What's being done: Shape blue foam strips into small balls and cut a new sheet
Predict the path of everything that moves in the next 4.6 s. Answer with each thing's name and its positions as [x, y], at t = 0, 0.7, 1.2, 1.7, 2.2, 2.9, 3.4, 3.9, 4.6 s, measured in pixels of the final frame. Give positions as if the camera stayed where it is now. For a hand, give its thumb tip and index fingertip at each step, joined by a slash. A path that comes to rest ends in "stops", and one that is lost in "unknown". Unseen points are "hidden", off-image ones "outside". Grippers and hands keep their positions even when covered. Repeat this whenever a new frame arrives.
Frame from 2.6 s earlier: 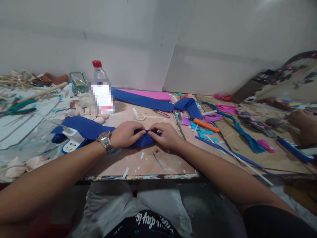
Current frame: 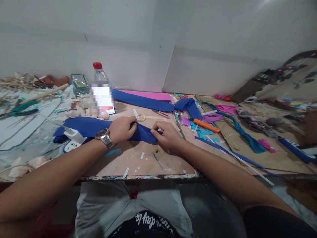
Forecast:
left hand: [137, 124]/[137, 125] [146, 134]/[145, 133] [146, 134]/[144, 135] [145, 133]/[145, 135] [139, 124]/[139, 125] [136, 127]/[139, 125] [146, 134]/[144, 135] [145, 131]/[141, 132] [144, 134]/[144, 136]
right hand: [152, 131]/[152, 134] [149, 132]/[148, 134] [149, 134]/[148, 136] [149, 134]/[148, 135] [152, 128]/[151, 130] [152, 129]/[151, 132] [147, 135]/[147, 136] stops

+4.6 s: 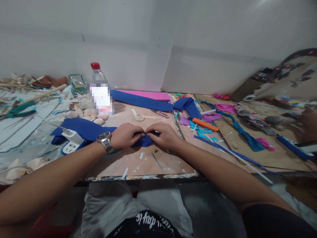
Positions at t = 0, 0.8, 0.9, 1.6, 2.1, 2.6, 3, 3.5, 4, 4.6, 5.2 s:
left hand: [143, 134]/[144, 135] [138, 133]/[144, 135] [138, 133]/[143, 135] [145, 132]/[143, 136] [145, 133]/[144, 136] [145, 133]/[145, 134] [145, 132]/[143, 133] [143, 133]/[142, 134] [143, 134]/[142, 135] [135, 127]/[137, 127] [137, 128]/[138, 127]

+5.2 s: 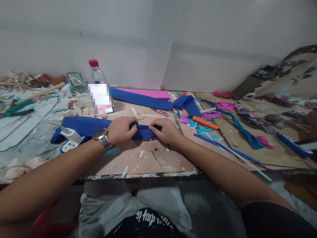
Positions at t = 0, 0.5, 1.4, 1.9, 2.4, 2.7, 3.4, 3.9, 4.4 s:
left hand: [137, 126]/[138, 125] [142, 131]/[140, 134] [139, 134]/[142, 137] [143, 132]/[140, 138] [145, 132]/[142, 137] [144, 132]/[142, 136] [144, 133]/[143, 135] [142, 133]/[142, 134] [138, 130]/[141, 130]
right hand: [150, 127]/[149, 129] [150, 125]/[148, 127] [147, 134]/[143, 134] [147, 134]/[144, 134] [147, 133]/[145, 133] [147, 133]/[145, 133] [147, 133]/[147, 134] [149, 132]/[148, 133] [152, 129]/[151, 130]

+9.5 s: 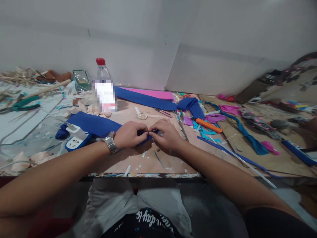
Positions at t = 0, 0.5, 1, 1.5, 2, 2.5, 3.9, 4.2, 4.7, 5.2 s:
long blue foam strip: [102, 126] [102, 125] [101, 126] [101, 127] [99, 127] [100, 128] [100, 133] [100, 132] [101, 129] [102, 127]
left hand: [148, 133]/[147, 136] [147, 134]/[148, 136] [147, 134]/[144, 135] [147, 134]/[146, 135] [139, 129]/[141, 130] [144, 132]/[144, 135] [149, 131]/[145, 138] [147, 131]/[144, 136] [147, 133]/[146, 135] [148, 132]/[146, 134]

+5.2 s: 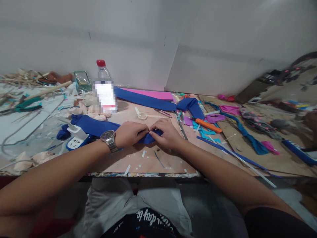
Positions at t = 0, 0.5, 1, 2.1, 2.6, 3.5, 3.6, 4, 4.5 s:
left hand: [148, 132]/[146, 134] [147, 132]/[145, 135] [139, 127]/[141, 129] [141, 132]/[142, 134] [144, 130]/[141, 135] [147, 133]/[146, 133] [146, 133]/[145, 134] [147, 132]/[145, 135] [147, 134]/[148, 135]

